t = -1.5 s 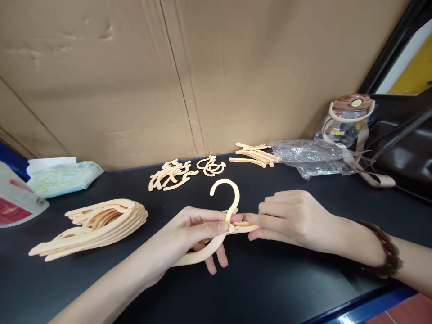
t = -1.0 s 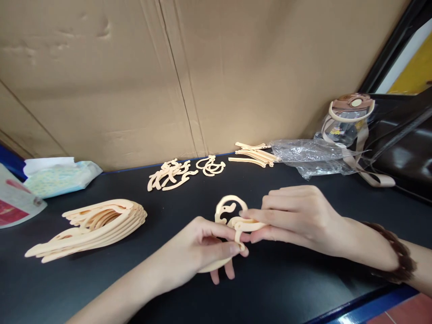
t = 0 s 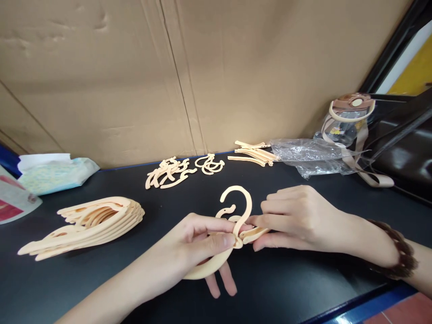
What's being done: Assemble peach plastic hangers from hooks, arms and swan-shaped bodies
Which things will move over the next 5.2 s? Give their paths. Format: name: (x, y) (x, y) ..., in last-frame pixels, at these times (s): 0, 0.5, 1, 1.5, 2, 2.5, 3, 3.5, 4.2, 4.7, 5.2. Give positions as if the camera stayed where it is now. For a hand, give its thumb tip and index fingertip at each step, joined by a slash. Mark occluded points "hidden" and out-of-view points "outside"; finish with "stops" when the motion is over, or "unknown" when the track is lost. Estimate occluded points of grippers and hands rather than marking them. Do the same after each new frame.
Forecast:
peach plastic hanger with hook: (235, 241) (238, 250) (238, 249) (233, 226) (249, 164) (276, 184) (287, 175) (281, 179) (278, 181) (277, 181) (268, 187)
peach plastic hanger arm: (258, 233) (258, 246) (258, 248) (260, 227) (265, 180) (320, 209) (336, 211) (332, 212) (323, 210) (318, 208) (313, 207)
peach swan-shaped piece: (225, 212) (225, 212) (225, 212) (225, 212) (225, 212) (225, 212) (215, 218) (205, 205) (209, 219) (212, 225) (220, 228)
left hand: (245, 235)/(261, 238) (249, 247)/(263, 253) (248, 247)/(264, 235) (240, 227)/(252, 229) (210, 204)/(218, 189) (231, 228)/(234, 202) (208, 211)/(219, 211) (209, 205)/(206, 219) (228, 226)/(203, 232) (227, 225)/(210, 236) (226, 230)/(211, 244)
right hand: (257, 248)/(254, 227) (255, 257)/(259, 238) (254, 260)/(262, 242) (244, 234)/(264, 239) (264, 174)/(262, 160) (251, 214)/(238, 205) (254, 198)/(247, 195) (251, 208)/(243, 204) (250, 216)/(240, 211) (250, 218)/(241, 217) (249, 224)/(236, 221)

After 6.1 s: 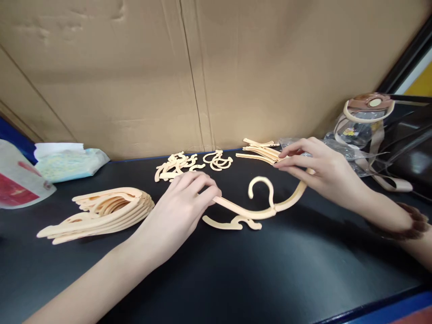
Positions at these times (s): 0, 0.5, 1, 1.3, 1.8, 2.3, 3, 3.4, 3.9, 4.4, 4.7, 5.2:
peach plastic hanger with hook: (273, 211) (254, 183) (270, 178) (269, 172) (266, 174) (259, 200) (243, 246) (219, 213) (218, 213) (180, 239) (143, 241) (151, 218)
peach plastic hanger arm: (297, 195) (268, 172) hidden hidden hidden (287, 201) (310, 204) (257, 214) (256, 220) (234, 232) (205, 214) (202, 208)
peach swan-shaped piece: (199, 199) (158, 178) (172, 182) (212, 162) (227, 197) (211, 194) (216, 186) (173, 168) (136, 284) hidden hidden hidden
peach swan-shaped piece: (235, 222) (235, 222) (235, 222) (235, 222) (235, 222) (235, 222) (235, 222) (235, 222) (235, 222) (235, 222) (235, 222) (244, 215)
left hand: (213, 198)/(218, 201) (207, 192)/(207, 191) (216, 199)/(226, 194) (202, 197)/(224, 200) (224, 210)/(231, 191) (222, 207)/(224, 179) (264, 238)/(268, 215) (229, 194)/(240, 220) (255, 243)/(257, 201) (232, 212)/(246, 188) (207, 196)/(232, 186) (223, 193)/(223, 191)
right hand: (282, 170)/(274, 171) (272, 199)/(266, 188) (271, 181)/(278, 185) (271, 178)/(284, 184) (268, 183)/(277, 188) (266, 209)/(262, 203) (258, 257)/(263, 253) (262, 221)/(253, 204) (268, 225)/(259, 215) (276, 201)/(261, 184) (256, 222)/(245, 201) (259, 214)/(265, 217)

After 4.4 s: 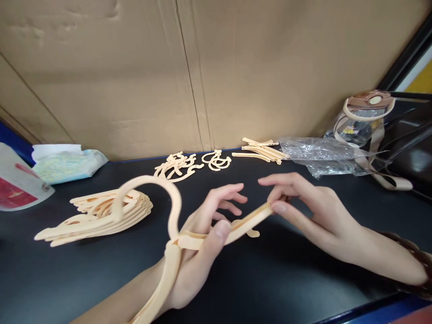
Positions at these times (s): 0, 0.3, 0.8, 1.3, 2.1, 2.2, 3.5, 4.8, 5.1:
peach plastic hanger with hook: (175, 242) (137, 245) (146, 221) (155, 227) (170, 234) (170, 233) (178, 236) (208, 200) (211, 203)
peach plastic hanger arm: (231, 234) (201, 217) (198, 210) (205, 214) (216, 226) (218, 225) (222, 235) (244, 184) (249, 192)
peach swan-shaped piece: hidden hidden hidden hidden hidden hidden hidden (115, 240) (140, 196)
peach swan-shaped piece: (236, 224) (236, 224) (240, 216) (287, 192) (263, 191) (263, 194) (265, 214) (284, 147) (272, 143)
left hand: (228, 214)/(243, 189) (203, 198)/(228, 187) (220, 194)/(220, 193) (229, 200)/(236, 193) (245, 216)/(248, 212) (246, 215)/(246, 211) (247, 232)/(257, 241) (229, 197)/(240, 206) (224, 191)/(237, 195)
right hand: (273, 202)/(258, 185) (254, 223)/(243, 201) (256, 215)/(263, 218) (268, 174)/(274, 188) (259, 196)/(264, 207) (261, 197)/(270, 210) (260, 224)/(271, 229) (266, 170)/(256, 170) (269, 172)/(267, 184)

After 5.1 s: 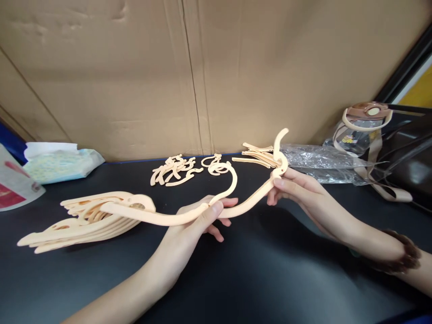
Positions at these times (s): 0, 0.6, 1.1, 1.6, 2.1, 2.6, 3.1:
peach plastic hanger with hook: (211, 211) (215, 201) (222, 213) (233, 258) (227, 230) (248, 239) (269, 205)
peach plastic hanger arm: (251, 201) (251, 203) (258, 198) (252, 223) (194, 193) (204, 214) (234, 189)
peach swan-shaped piece: (138, 202) (159, 190) (172, 195) (218, 222) (170, 264) (180, 264) (227, 229)
peach swan-shaped piece: (279, 153) (266, 184) (268, 182) (238, 208) (181, 212) (183, 229) (221, 204)
left hand: (226, 199)/(238, 203) (220, 196)/(224, 195) (234, 212)/(231, 204) (261, 256)/(259, 262) (249, 235)/(234, 208) (267, 287)/(244, 207) (243, 234)/(219, 192)
right hand: (272, 181)/(270, 193) (282, 179)/(284, 198) (271, 188)/(266, 194) (260, 229)/(251, 226) (250, 242)/(243, 234) (250, 240)/(245, 243) (266, 201)/(271, 214)

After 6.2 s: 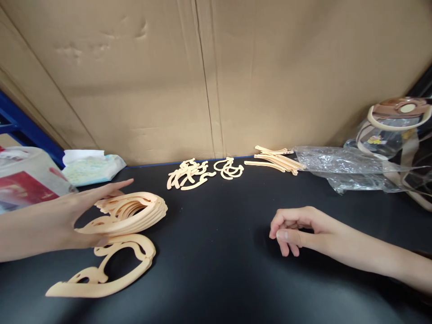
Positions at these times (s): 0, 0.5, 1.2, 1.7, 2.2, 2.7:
peach plastic hook: hidden hidden hidden (232, 170) (231, 160) (244, 225)
bunch of peach swan-shaped pieces: hidden hidden hidden (194, 172) (204, 176) (237, 220)
right hand: (273, 232)/(275, 243) (273, 233)/(276, 244) (264, 198)/(259, 203) (241, 168)/(238, 169) (245, 166)/(246, 172) (262, 198)/(266, 205)

